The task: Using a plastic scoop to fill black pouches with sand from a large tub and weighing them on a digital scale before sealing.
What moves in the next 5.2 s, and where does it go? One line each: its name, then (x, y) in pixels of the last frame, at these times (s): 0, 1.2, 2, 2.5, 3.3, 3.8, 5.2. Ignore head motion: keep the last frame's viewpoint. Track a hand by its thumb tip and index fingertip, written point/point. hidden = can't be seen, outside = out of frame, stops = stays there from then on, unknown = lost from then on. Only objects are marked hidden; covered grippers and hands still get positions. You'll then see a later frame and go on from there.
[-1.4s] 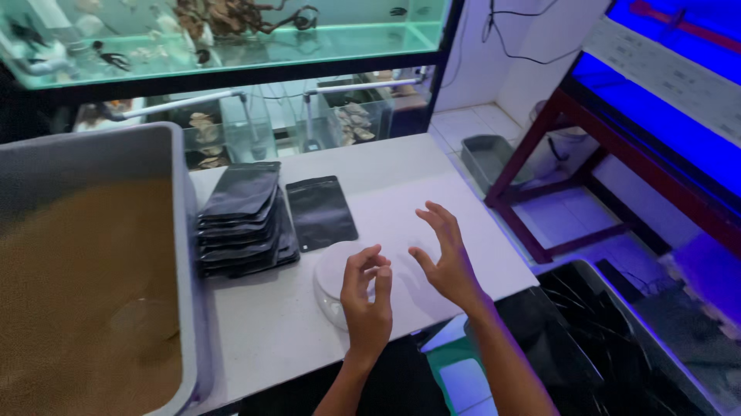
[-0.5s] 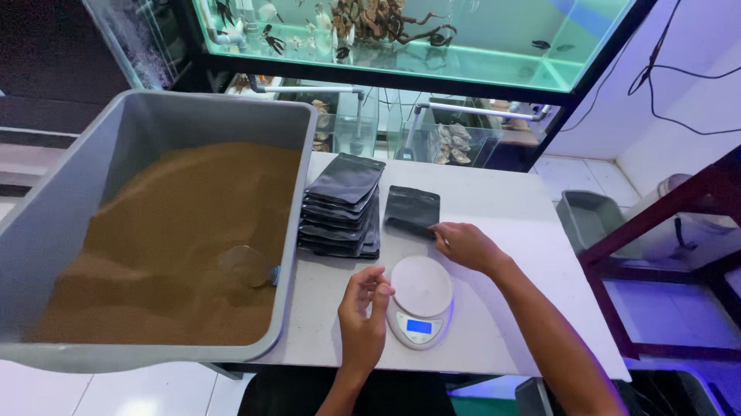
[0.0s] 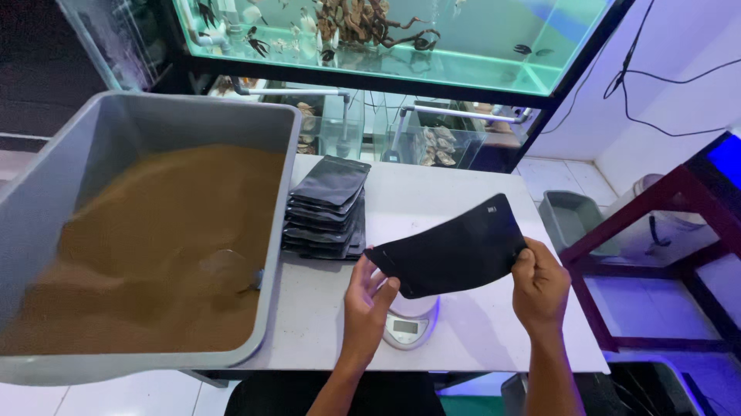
black pouch: (449, 252) (386, 283) (427, 295) (396, 275) (439, 279) (444, 293) (423, 297)
left hand: (395, 279)/(379, 245) (423, 322)/(419, 291) (408, 332)/(400, 271) (425, 317)/(416, 277) (387, 259)/(369, 237) (376, 266)/(379, 256) (345, 268)/(357, 272)
right hand: (527, 253)/(513, 242) (432, 326)/(429, 300) (460, 298)/(462, 300) (438, 343)/(427, 318) (476, 324)/(460, 291) (488, 320)/(468, 295) (435, 350)/(441, 319)

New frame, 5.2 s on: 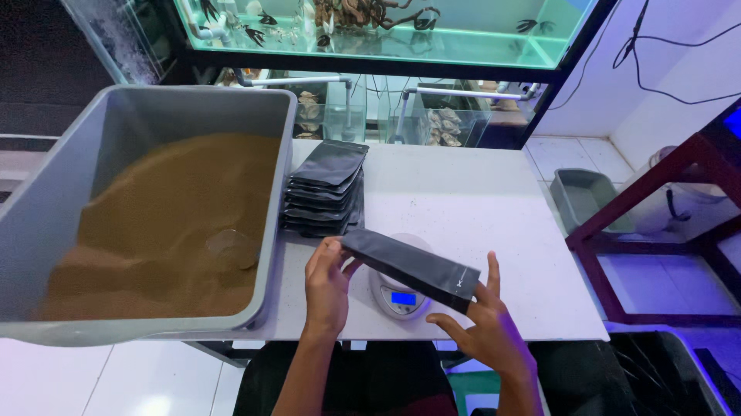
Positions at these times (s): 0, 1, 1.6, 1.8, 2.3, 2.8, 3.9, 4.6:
black pouch: (410, 267) (380, 284) (136, 222) (74, 227) (56, 238) (64, 235) (150, 225) (124, 218)
clear plastic bottle scoop with blue cap: (234, 248) (234, 248) (234, 248) (234, 248) (211, 258) (207, 275) (112, 184) (126, 165)
left hand: (337, 244)/(349, 248) (386, 333)/(411, 243) (181, 241)/(113, 191) (125, 226)/(30, 192) (93, 228)/(10, 211) (103, 227)/(18, 211) (188, 247)/(110, 210) (167, 233)/(77, 209)
right hand: (427, 320)/(432, 290) (401, 311)/(415, 298) (241, 216)/(235, 202) (269, 240)/(262, 217) (238, 277)/(253, 261) (236, 254)/(250, 245) (169, 160)/(161, 145) (232, 244)/(227, 233)

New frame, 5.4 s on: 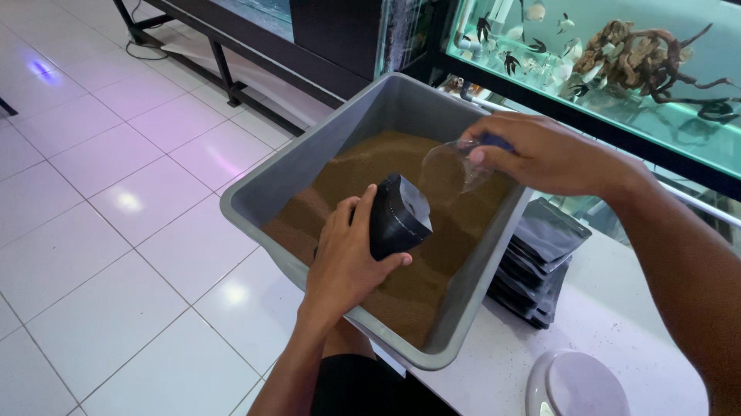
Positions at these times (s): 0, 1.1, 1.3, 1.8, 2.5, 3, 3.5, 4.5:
black pouch: (397, 218) (381, 209) (385, 211) (395, 228) (390, 215) (393, 217) (395, 228) (394, 219)
clear plastic bottle scoop with blue cap: (459, 166) (411, 267) (447, 225) (439, 179) (410, 296) (459, 218) (430, 187) (429, 262)
left hand: (410, 259)/(374, 186) (398, 247)/(352, 174) (401, 255)/(358, 180) (414, 266)/(379, 189) (409, 256)/(366, 181) (408, 261)/(368, 184) (409, 264)/(380, 192) (407, 259)/(371, 186)
right hand: (473, 154)/(460, 147) (395, 279)/(417, 271) (444, 221)/(458, 228) (470, 194)/(452, 155) (407, 324)/(412, 305) (469, 209)/(471, 206) (460, 209)/(441, 166) (433, 271)/(437, 266)

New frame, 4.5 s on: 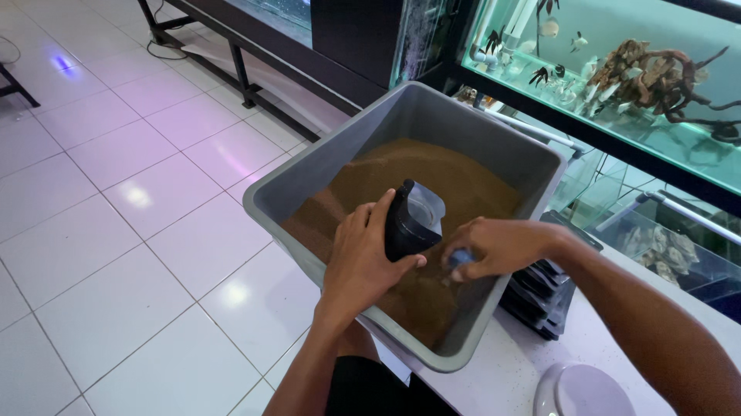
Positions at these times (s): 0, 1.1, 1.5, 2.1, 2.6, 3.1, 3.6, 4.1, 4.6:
clear plastic bottle scoop with blue cap: (447, 266) (452, 226) (428, 289) (475, 176) (458, 151) (424, 291) (481, 191) (460, 159) (435, 242)
right hand: (447, 276)/(450, 272) (460, 238)/(458, 211) (419, 308)/(426, 294) (502, 170)/(488, 155) (478, 171)/(469, 136) (425, 310)/(424, 294) (502, 183)/(488, 175) (485, 181)/(468, 145) (420, 259)/(418, 238)

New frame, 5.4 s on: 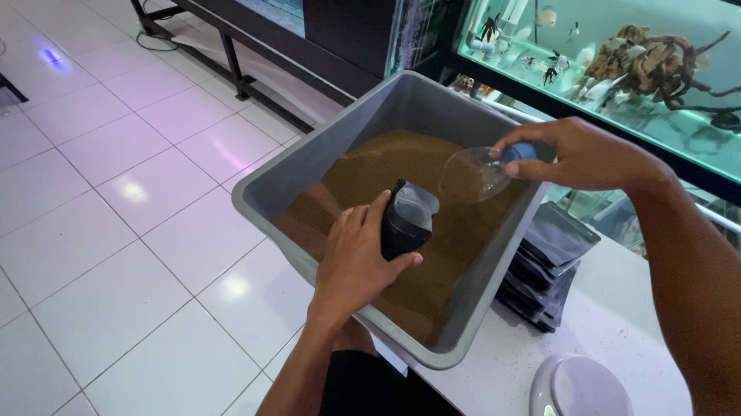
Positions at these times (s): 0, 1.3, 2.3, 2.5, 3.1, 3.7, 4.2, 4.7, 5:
clear plastic bottle scoop with blue cap: (479, 172) (445, 249) (455, 165) (441, 217) (451, 235) (452, 170) (452, 222) (444, 246) (481, 180)
right hand: (511, 171)/(494, 152) (445, 254)/(452, 250) (468, 179)/(466, 151) (441, 230)/(434, 207) (453, 237)/(465, 236) (487, 184)/(465, 147) (461, 233)/(456, 211) (442, 263)/(464, 259) (499, 175)/(494, 166)

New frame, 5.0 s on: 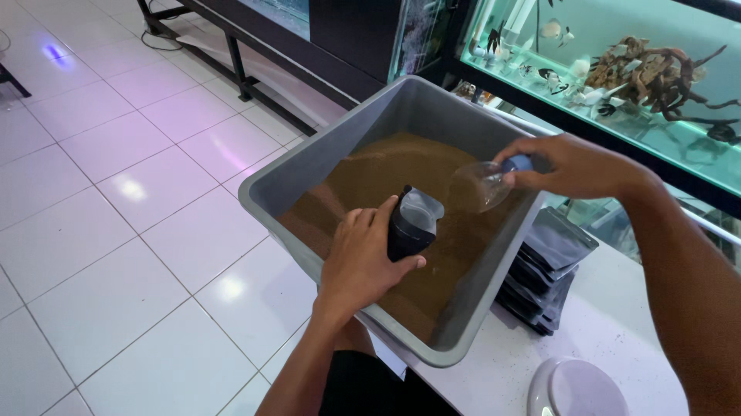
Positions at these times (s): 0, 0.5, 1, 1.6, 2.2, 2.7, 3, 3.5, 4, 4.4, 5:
clear plastic bottle scoop with blue cap: (484, 184) (458, 152) (415, 267) (478, 180) (461, 157) (415, 293) (445, 248) (462, 177) (453, 214) (429, 285) (483, 173)
right hand: (502, 179)/(497, 170) (482, 170)/(470, 139) (415, 276)/(413, 270) (502, 178)/(488, 163) (483, 171)/(471, 142) (421, 314)/(408, 291) (441, 254)/(449, 251) (494, 180)/(479, 152) (467, 228)/(468, 201) (424, 312)/(434, 295) (516, 172)/(500, 151)

